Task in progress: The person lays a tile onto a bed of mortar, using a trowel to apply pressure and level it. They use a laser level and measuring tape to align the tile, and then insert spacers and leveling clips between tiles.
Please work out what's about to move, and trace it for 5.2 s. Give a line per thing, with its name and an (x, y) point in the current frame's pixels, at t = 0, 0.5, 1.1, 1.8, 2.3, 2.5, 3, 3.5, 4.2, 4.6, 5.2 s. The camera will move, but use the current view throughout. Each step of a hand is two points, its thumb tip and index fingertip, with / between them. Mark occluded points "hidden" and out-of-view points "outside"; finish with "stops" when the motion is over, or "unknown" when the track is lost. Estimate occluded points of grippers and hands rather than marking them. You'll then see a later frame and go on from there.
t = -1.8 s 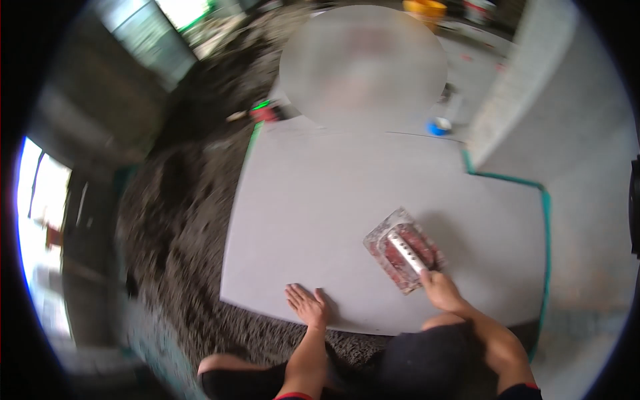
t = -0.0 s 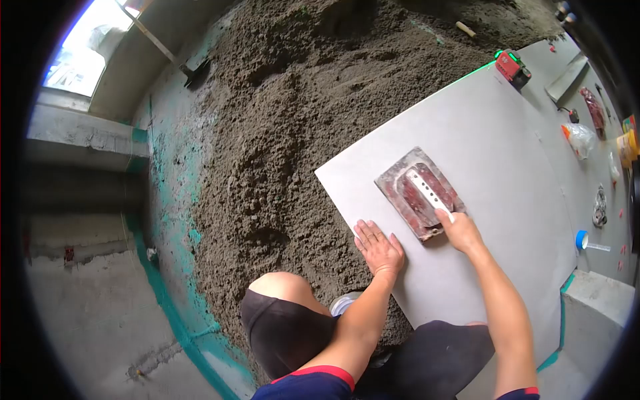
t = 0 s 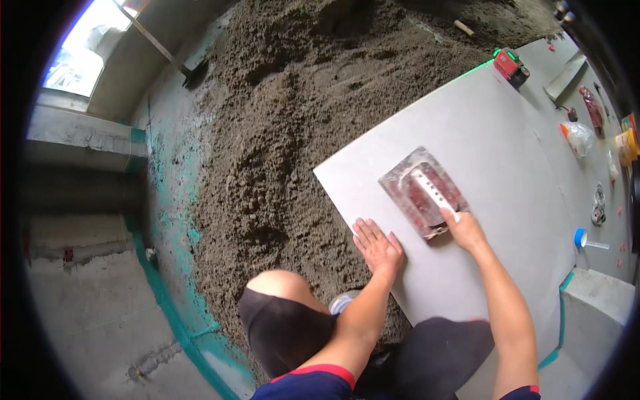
red tile-beating trowel with white handle: (427, 194) (485, 241) (484, 245) (484, 245) (484, 245) (484, 245) (484, 245) (505, 258) (503, 252) (482, 226) (464, 205)
blue cup-based height gauge with steel ruler: (583, 239) (583, 239) (563, 214) (464, 392) (465, 393) (461, 397) (531, 279) (321, 172) (337, 177) stops
left hand: (391, 232)/(366, 219) (391, 183)/(369, 168) (397, 152)/(381, 135) (386, 176)/(375, 144) (397, 208)/(389, 178) (417, 192)/(409, 164) (516, 311)/(529, 243) (334, 183)/(315, 158) (355, 237)/(340, 211) (373, 247)/(351, 206) (369, 248)/(343, 212)
right hand: (447, 210)/(452, 226) (505, 256)/(499, 275) (556, 210)/(559, 214) (461, 388)/(458, 392) (454, 390)/(454, 396) (460, 390)/(457, 397) (527, 298)/(519, 296) (516, 286)/(524, 285) (517, 281)/(524, 282) (506, 250)/(510, 258) (484, 229)/(486, 237)

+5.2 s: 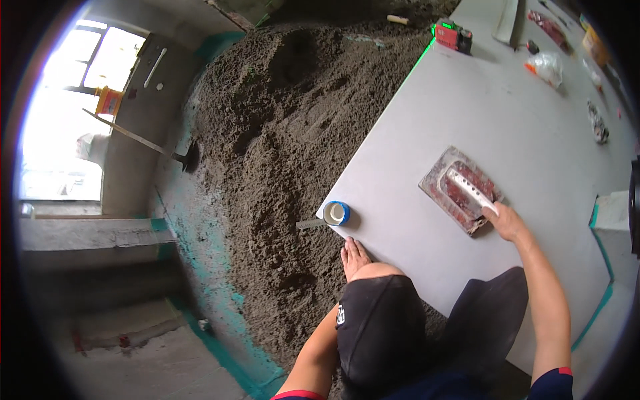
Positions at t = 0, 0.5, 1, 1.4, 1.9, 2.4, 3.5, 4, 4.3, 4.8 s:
red tile-beating trowel with white handle: (464, 190) (431, 192) (431, 237) (421, 229) (430, 162) (434, 121) (400, 166) (384, 164) (408, 184) (436, 182)
right hand: (485, 209)/(492, 214) (468, 238)/(476, 244) (466, 277)/(475, 278) (456, 264)/(465, 270) (463, 204)/(468, 214) (455, 155)/(464, 168) (424, 181)/(442, 200) (423, 190)/(439, 206) (420, 193)/(436, 208) (480, 229)/(489, 242)

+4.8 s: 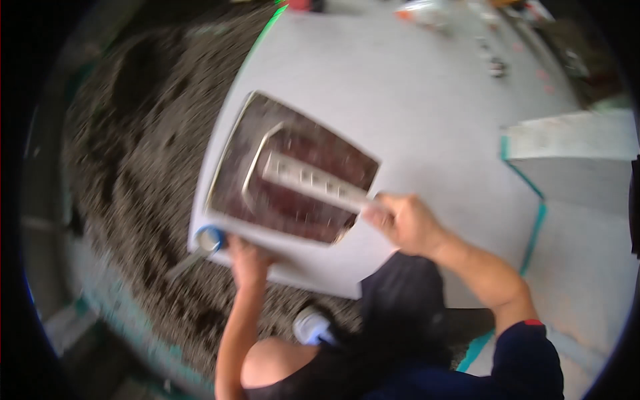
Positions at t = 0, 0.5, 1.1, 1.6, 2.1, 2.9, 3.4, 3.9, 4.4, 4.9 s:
red tile-beating trowel with white handle: (295, 172) (440, 176) (465, 216) (484, 200) (439, 139) (271, 67) (254, 81) (293, 165) (253, 200) (256, 200)
left hand: (277, 258)/(254, 236) (269, 250)/(232, 227) (268, 244)/(230, 218) (271, 245)/(233, 218) (277, 230)/(237, 209) (279, 227)/(245, 205) (281, 230)/(247, 207) (288, 251)/(247, 236) (288, 257)/(251, 244) (284, 257)/(251, 245)
right hand: (367, 215)/(385, 221) (457, 224)/(449, 235) (478, 238)/(466, 262) (494, 234)/(479, 252) (451, 190)/(444, 208) (314, 95)/(328, 120) (301, 127)/(322, 144) (305, 177)/(326, 186) (284, 216)/(307, 217) (269, 203)/(298, 209)

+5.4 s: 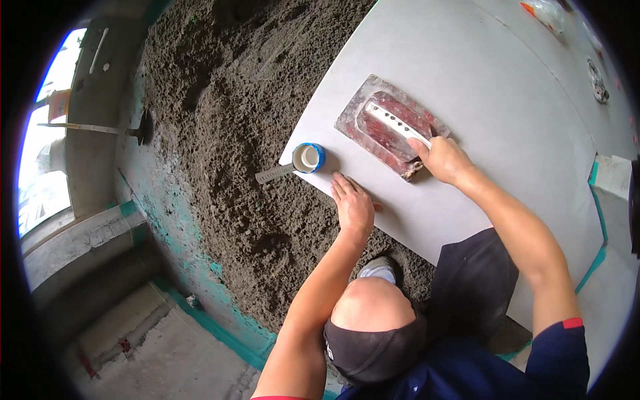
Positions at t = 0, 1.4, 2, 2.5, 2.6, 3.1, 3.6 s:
red tile-beating trowel with white handle: (392, 127) (367, 107) (391, 130) (405, 119) (401, 112) (388, 78) (436, 39)
left hand: (378, 201)/(343, 176) (379, 205)/(345, 177) (375, 203)/(345, 178) (378, 202)/(348, 181) (377, 205)/(353, 189) (375, 198)/(344, 172) (391, 150)/(364, 123)
right hand: (408, 134)/(428, 151) (425, 141)/(438, 151) (409, 136)/(432, 152) (424, 129)/(441, 147) (419, 125)/(433, 139) (428, 101)/(439, 130) (463, 60)/(470, 91)

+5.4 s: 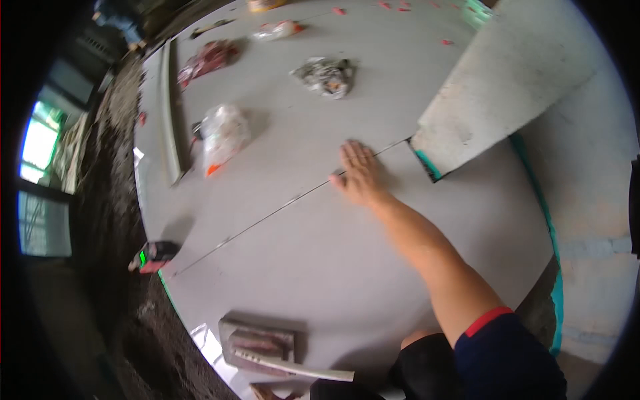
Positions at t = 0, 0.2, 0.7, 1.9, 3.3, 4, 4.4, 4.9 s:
red tile-beating trowel with white handle: (264, 350) (264, 350) (264, 350) (255, 348) (371, 378) outside (340, 394) outside
left hand: (299, 393)/(257, 382) (299, 389)/(263, 383) (292, 380)/(265, 381) unknown
right hand: (335, 177)/(347, 146) (351, 196)/(360, 171) (368, 270)/(374, 243) (282, 354)/(303, 341) (399, 375)/(419, 366) (380, 399)/(400, 390) (365, 393)/(386, 380) outside

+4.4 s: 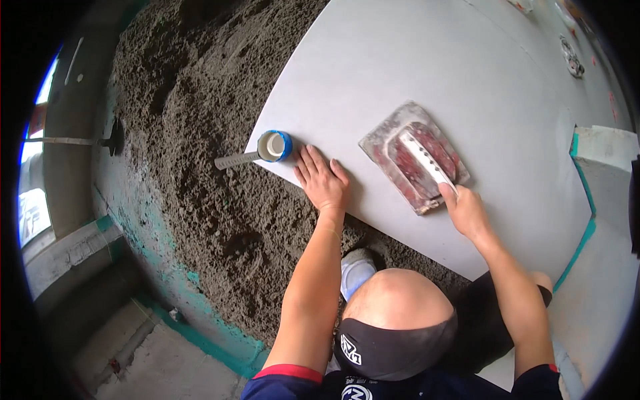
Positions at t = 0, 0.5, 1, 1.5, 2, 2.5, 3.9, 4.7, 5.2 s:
red tile-beating trowel with white handle: (417, 158) (367, 119) (336, 95) (334, 99) (391, 119) (430, 140) (504, 171) (512, 223) (509, 228)
left hand: (333, 160)/(308, 145) (330, 164)/(307, 150) (332, 165)/(310, 150) (334, 165)/(310, 149) (335, 167)/(310, 150) (332, 166)/(309, 150) (311, 164)/(294, 150) unknown
right hand: (441, 183)/(450, 200) (405, 141)/(421, 159) (369, 111)/(396, 130) (363, 113)/(389, 129) (421, 142)/(435, 156) (466, 169)/(471, 180) (522, 197)/(518, 212) (512, 242)/(499, 249) (520, 258)/(498, 262)

